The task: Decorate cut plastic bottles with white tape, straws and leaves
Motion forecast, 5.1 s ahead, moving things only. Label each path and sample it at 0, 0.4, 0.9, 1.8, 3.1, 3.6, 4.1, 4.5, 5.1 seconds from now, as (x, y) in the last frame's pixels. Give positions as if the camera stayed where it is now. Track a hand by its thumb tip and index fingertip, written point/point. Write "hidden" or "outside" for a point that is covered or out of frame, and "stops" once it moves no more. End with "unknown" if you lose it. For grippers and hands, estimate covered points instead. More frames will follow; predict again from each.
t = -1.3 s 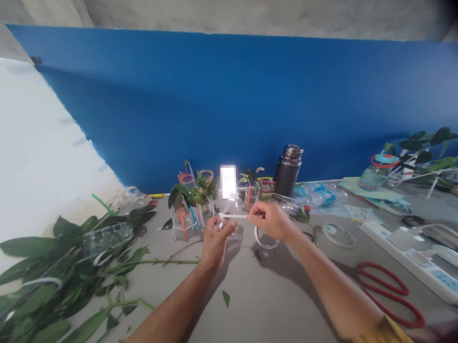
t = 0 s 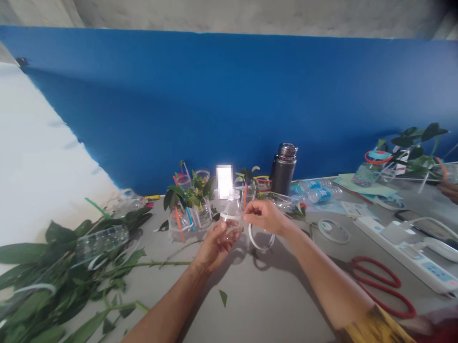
clear cut plastic bottle: (230, 222) (230, 222) (229, 220) (238, 215) (228, 228) (229, 229) (228, 227) (230, 223) (234, 222)
white tape roll: (261, 236) (257, 231) (253, 228) (260, 237) (252, 233) (259, 252) (258, 247) stops
small black scissors: (304, 233) (304, 233) (304, 233) (304, 233) (304, 233) (304, 233) (303, 240) (297, 227) (265, 226)
left hand: (228, 223)/(230, 222) (223, 219)/(229, 222) (222, 218)/(231, 222) (231, 223)/(230, 214) (236, 234)/(232, 219) (237, 240)/(233, 221) (236, 236)/(230, 218) (238, 234)/(229, 215) (239, 234)/(229, 213)
right hand: (244, 218)/(247, 221) (245, 217)/(245, 221) (243, 216)/(247, 222) (240, 227)/(240, 215) (247, 228)/(246, 231) (299, 224)/(301, 229) (311, 240)/(310, 242) (302, 232)/(303, 230) (274, 226)/(280, 223)

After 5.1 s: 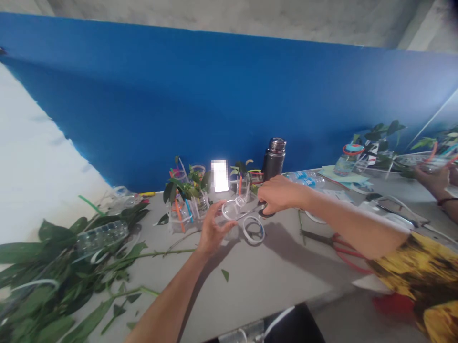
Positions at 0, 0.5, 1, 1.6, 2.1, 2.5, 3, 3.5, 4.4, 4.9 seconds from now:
clear cut plastic bottle: (231, 210) (234, 210) (220, 211) (230, 218) (226, 222) (223, 222) (222, 215) (231, 218) (223, 209) (222, 210)
white tape roll: (253, 230) (250, 230) (253, 224) (249, 224) (247, 228) (245, 225) (241, 215) (241, 214) (238, 217) (237, 221)
small black scissors: (260, 207) (253, 210) (267, 213) (263, 220) (272, 213) (279, 221) (278, 217) stops
left hand: (237, 220)/(226, 202) (239, 222)/(230, 204) (218, 206)/(220, 202) (226, 214)/(236, 216) (218, 216)/(235, 218) (215, 215)/(233, 216) (217, 213)/(230, 211) (227, 218)/(236, 213) (233, 219)/(217, 202) (223, 211)/(217, 204)
right hand: (267, 210)/(273, 207) (261, 212)/(257, 208) (266, 222)/(275, 222) (259, 229)/(264, 233) (267, 217)/(274, 220) (281, 230)/(279, 220) (241, 206)/(239, 208) (232, 204)/(237, 208) (235, 214)/(236, 218) (234, 216)/(233, 220)

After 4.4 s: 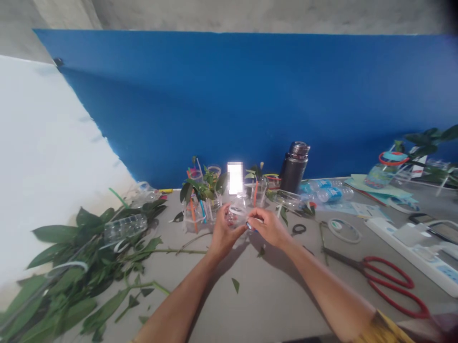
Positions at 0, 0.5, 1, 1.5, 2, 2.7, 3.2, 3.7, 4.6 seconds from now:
white tape roll: (252, 224) (251, 228) (254, 235) (255, 227) (252, 228) (252, 230) (260, 232) (264, 237) (265, 237)
left hand: (247, 225)/(231, 205) (237, 215)/(231, 206) (234, 214)/(230, 208) (231, 210)/(233, 212) unknown
right hand: (249, 220)/(250, 224) (248, 223)/(247, 226) (248, 223)/(248, 226) (252, 218)/(251, 219) (250, 221)/(249, 222) (249, 222)/(248, 224) (252, 225)/(254, 231) stops

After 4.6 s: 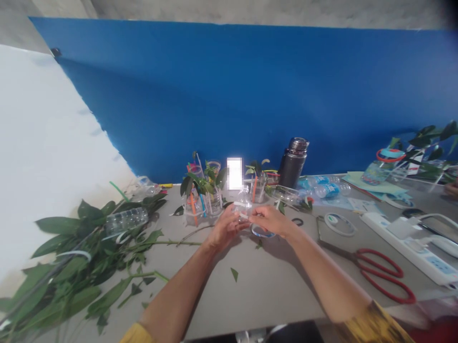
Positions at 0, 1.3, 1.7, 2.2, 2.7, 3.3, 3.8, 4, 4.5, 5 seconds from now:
white tape roll: (263, 230) (263, 230) (262, 232) (262, 232) (259, 223) (253, 220) (254, 216) (254, 218) (257, 219) (255, 215)
left hand: (241, 213)/(243, 206) (240, 209)/(242, 204) (239, 208)/(241, 204) (245, 216)/(241, 207) (241, 213)/(235, 206) (238, 212)/(239, 202) (233, 210)/(238, 205) (231, 210)/(239, 204) (232, 204)/(236, 205) (239, 209)/(238, 205)
right hand: (248, 219)/(253, 226) (249, 221)/(253, 226) (246, 223)/(251, 227) (247, 222)/(252, 227) (250, 214)/(251, 218) (246, 212)/(245, 212) (247, 209)/(247, 212) (246, 210)/(245, 211) (246, 211)/(242, 207) (245, 216)/(243, 210)

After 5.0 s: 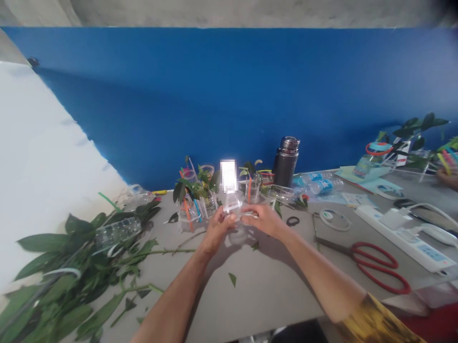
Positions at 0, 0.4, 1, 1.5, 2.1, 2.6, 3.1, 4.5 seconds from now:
clear cut plastic bottle: (233, 209) (224, 206) (220, 206) (226, 210) (227, 213) (231, 214) (232, 213) (225, 210)
white tape roll: (250, 217) (255, 225) (257, 229) (260, 229) (263, 231) (262, 230) (259, 230) (258, 234)
left hand: (234, 212)/(233, 208) (232, 212)/(226, 205) (229, 211)/(223, 206) (231, 213)/(231, 209) (232, 213)/(227, 209) (232, 215)/(233, 214) (231, 217)/(237, 211) (230, 211)/(228, 209)
right hand: (240, 219)/(239, 213) (245, 217)/(243, 222) (245, 222)/(245, 229) (246, 219)/(247, 227) (247, 222)/(247, 229) (247, 222)/(250, 230) (244, 221)/(246, 223) (242, 223)/(244, 227)

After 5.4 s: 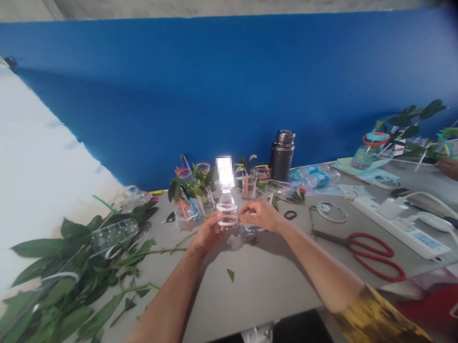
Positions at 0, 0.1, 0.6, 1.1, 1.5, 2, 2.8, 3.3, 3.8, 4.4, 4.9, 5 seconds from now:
small black scissors: (289, 216) (289, 216) (289, 216) (289, 216) (289, 216) (289, 216) (289, 216) (292, 231) (298, 226) (260, 254) (244, 247) (242, 242)
left hand: (224, 212)/(231, 210) (224, 210)/(231, 207) (232, 213)/(231, 204) (234, 215)/(231, 204) (232, 212)/(225, 202) (232, 213)/(227, 206) (232, 212)/(229, 209) (231, 211)/(227, 208) stops
right hand: (238, 219)/(242, 219) (238, 218)/(242, 217) (240, 215)/(241, 212) (241, 214)/(242, 214) (240, 222)/(237, 222) (248, 218)/(249, 217) (291, 216)/(285, 218) (296, 218)/(292, 219) (292, 213)/(285, 223) (258, 245)/(253, 243) (242, 234)/(248, 256) (240, 235)/(247, 255)

